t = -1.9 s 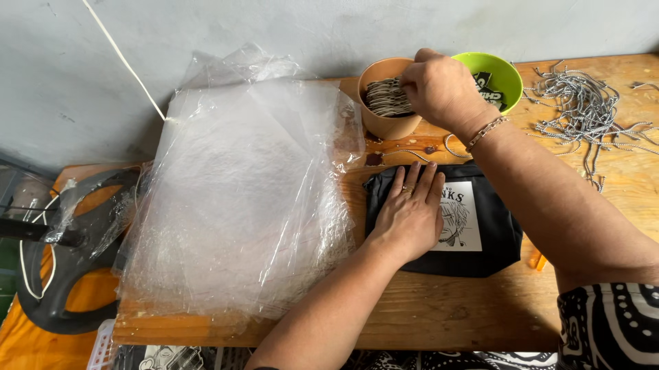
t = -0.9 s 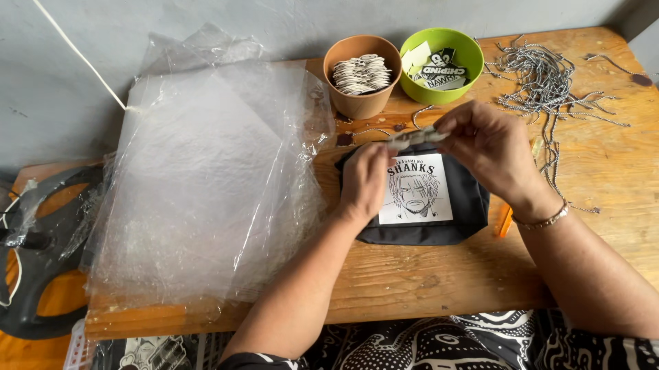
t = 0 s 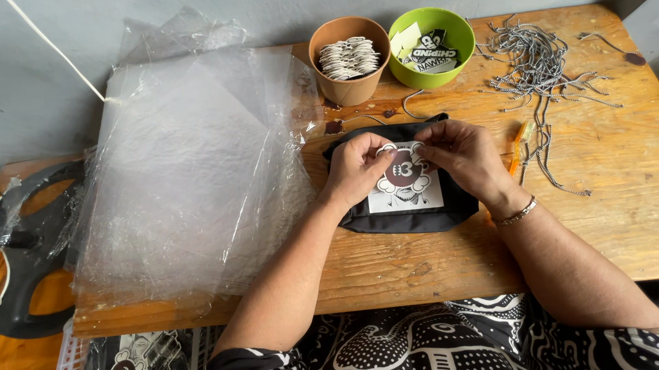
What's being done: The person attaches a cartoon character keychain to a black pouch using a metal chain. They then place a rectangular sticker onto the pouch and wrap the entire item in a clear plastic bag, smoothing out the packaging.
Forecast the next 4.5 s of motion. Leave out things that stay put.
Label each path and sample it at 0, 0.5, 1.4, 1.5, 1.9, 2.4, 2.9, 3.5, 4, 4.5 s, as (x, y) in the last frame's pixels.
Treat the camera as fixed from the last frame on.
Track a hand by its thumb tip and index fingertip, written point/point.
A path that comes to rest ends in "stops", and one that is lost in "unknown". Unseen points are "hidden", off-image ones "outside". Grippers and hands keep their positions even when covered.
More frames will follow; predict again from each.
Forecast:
skull and crossbones keychain charm: (403, 171) (406, 182) (396, 173) (396, 173) (393, 169) (389, 165) (395, 168) (398, 169) (402, 171) (402, 174)
short metal ball chain: (406, 104) (406, 104) (407, 101) (407, 100) (417, 117) (436, 149) (423, 148) (409, 144) (402, 145) (394, 150)
left hand: (392, 156)/(393, 150) (400, 174)/(399, 154) (392, 163)/(382, 152) (392, 163)/(381, 153) (388, 160)/(379, 145) (388, 153)/(387, 144) (396, 154)/(393, 146) (394, 155)/(390, 146) (397, 157)/(395, 146) (395, 155)/(395, 143)
right hand: (417, 152)/(420, 140) (402, 157)/(395, 146) (421, 118)/(419, 109) (414, 118)/(415, 110) (425, 123)/(431, 120) (442, 153)/(428, 136) (429, 145)/(427, 139) (413, 149)/(415, 145) (411, 150)/(407, 144) (405, 153)/(405, 147)

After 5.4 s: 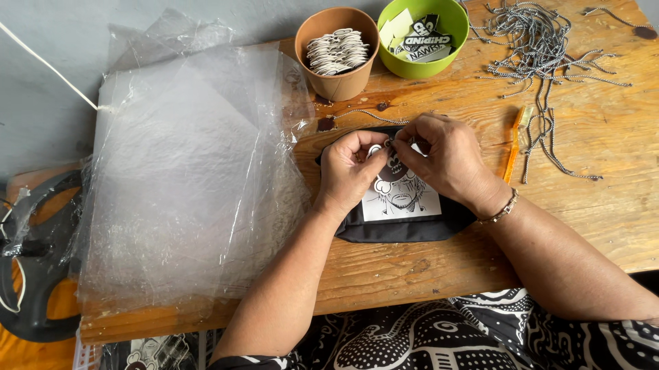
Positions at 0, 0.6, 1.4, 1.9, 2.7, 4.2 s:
skull and crossbones keychain charm: (392, 166) (390, 158) (403, 156) (402, 153) (398, 155) (401, 149)
short metal ball chain: (389, 142) (412, 145) (437, 148) (418, 128) (405, 137) (405, 136)
left hand: (388, 150)/(384, 138) (383, 148)/(379, 138) (398, 139)/(396, 129) (400, 139)/(395, 126) (406, 146)/(402, 135) (405, 143)/(406, 130)
right hand: (394, 143)/(401, 141) (416, 137)/(424, 133) (441, 123)/(449, 124) (426, 132)/(426, 135) (409, 142)/(419, 140) (411, 129)/(415, 129)

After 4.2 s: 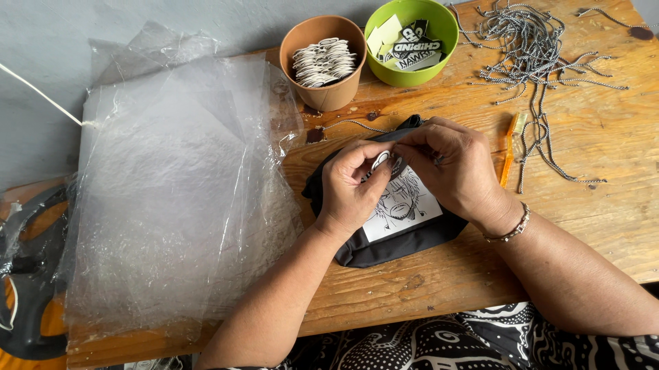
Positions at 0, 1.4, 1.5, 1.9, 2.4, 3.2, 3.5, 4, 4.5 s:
skull and crossbones keychain charm: (389, 165) (397, 183) (398, 183) (393, 182) stops
left hand: (393, 158)/(394, 145) (394, 156)/(398, 159) (394, 156)/(398, 160) (392, 155)/(397, 164) (393, 152)/(395, 157) (389, 147)/(392, 157) (376, 138)/(387, 155) (380, 146)/(385, 149) (387, 154)/(389, 153)
right hand: (399, 145)/(403, 145) (398, 163)/(399, 155) (398, 163)/(399, 156) (394, 162)/(395, 156) (394, 161)/(395, 155) (392, 159)/(393, 153) (395, 158)/(396, 145) (396, 155)/(394, 151) (400, 160)/(398, 151)

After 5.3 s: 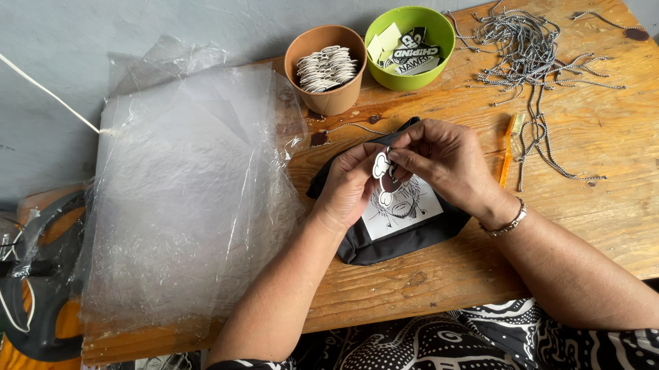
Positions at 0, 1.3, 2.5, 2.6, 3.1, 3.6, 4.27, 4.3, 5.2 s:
skull and crossbones keychain charm: (389, 177) (379, 198) (395, 206) (395, 208) (399, 205) (433, 191) (420, 182) stops
black pouch with white cartoon print: (397, 199) (397, 199) (397, 199) (397, 199) (394, 201) (388, 203) (386, 196) stops
short metal ball chain: (388, 150) (380, 172) (382, 158) (382, 158) (402, 156) (418, 154) hidden hidden hidden
left hand: (388, 151)/(393, 155) (360, 145)/(356, 150) (372, 152)/(371, 155) (374, 150)/(374, 151) (379, 154)/(381, 155) (378, 179)/(375, 166) (399, 127)/(404, 120) (401, 125)/(405, 121) (403, 128)/(408, 135)
right hand: (389, 158)/(391, 153) (392, 180)/(388, 171) (393, 159)/(384, 153) (387, 157)/(379, 149) (394, 169)/(390, 168) (416, 153)/(414, 150) (411, 147)/(409, 140) (411, 147)/(409, 140) (414, 151)/(410, 146)

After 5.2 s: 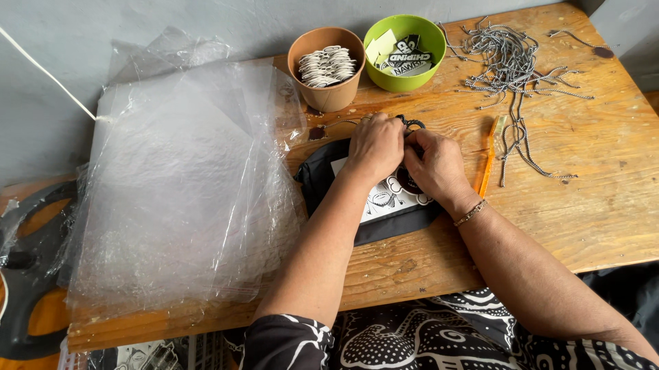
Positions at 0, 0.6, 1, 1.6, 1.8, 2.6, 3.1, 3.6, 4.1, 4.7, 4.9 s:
skull and crossbones keychain charm: (409, 180) (410, 180) (412, 179) (411, 180) (411, 180) (410, 179) (408, 171) (405, 168) stops
short metal ball chain: hidden (403, 142) (407, 137) hidden hidden (400, 134) (399, 130) (398, 136) (398, 136) (396, 131) (395, 126)
left hand: (397, 127)/(401, 134) (403, 136)/(398, 135) (404, 128)/(400, 131) (406, 129)/(403, 128) (399, 129)/(397, 125) (391, 125)/(381, 116) (395, 124)/(394, 120) stops
right hand: (406, 149)/(403, 145) (406, 151)/(403, 148) (410, 147)/(406, 146) (411, 148)/(407, 147) (409, 149)/(406, 147) (405, 147)/(406, 147) (406, 131)/(402, 124) (405, 123)/(401, 122) (403, 129)/(398, 125) (402, 129)/(399, 124) (399, 129)/(395, 121)

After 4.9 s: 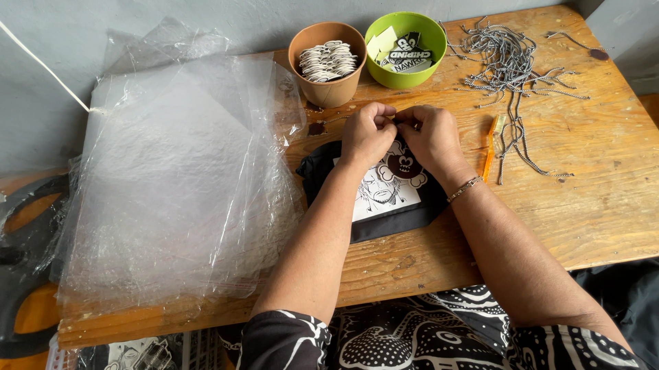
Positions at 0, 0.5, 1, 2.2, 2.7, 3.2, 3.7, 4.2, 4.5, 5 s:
left hand: (390, 126)/(396, 114) (388, 127)/(390, 115) (391, 132)/(390, 114) (387, 132)/(387, 114) (391, 132)/(386, 112) (392, 130)/(381, 107) (393, 134)/(388, 111) (389, 130)/(387, 111) (390, 130)/(389, 112) (392, 130)/(394, 112)

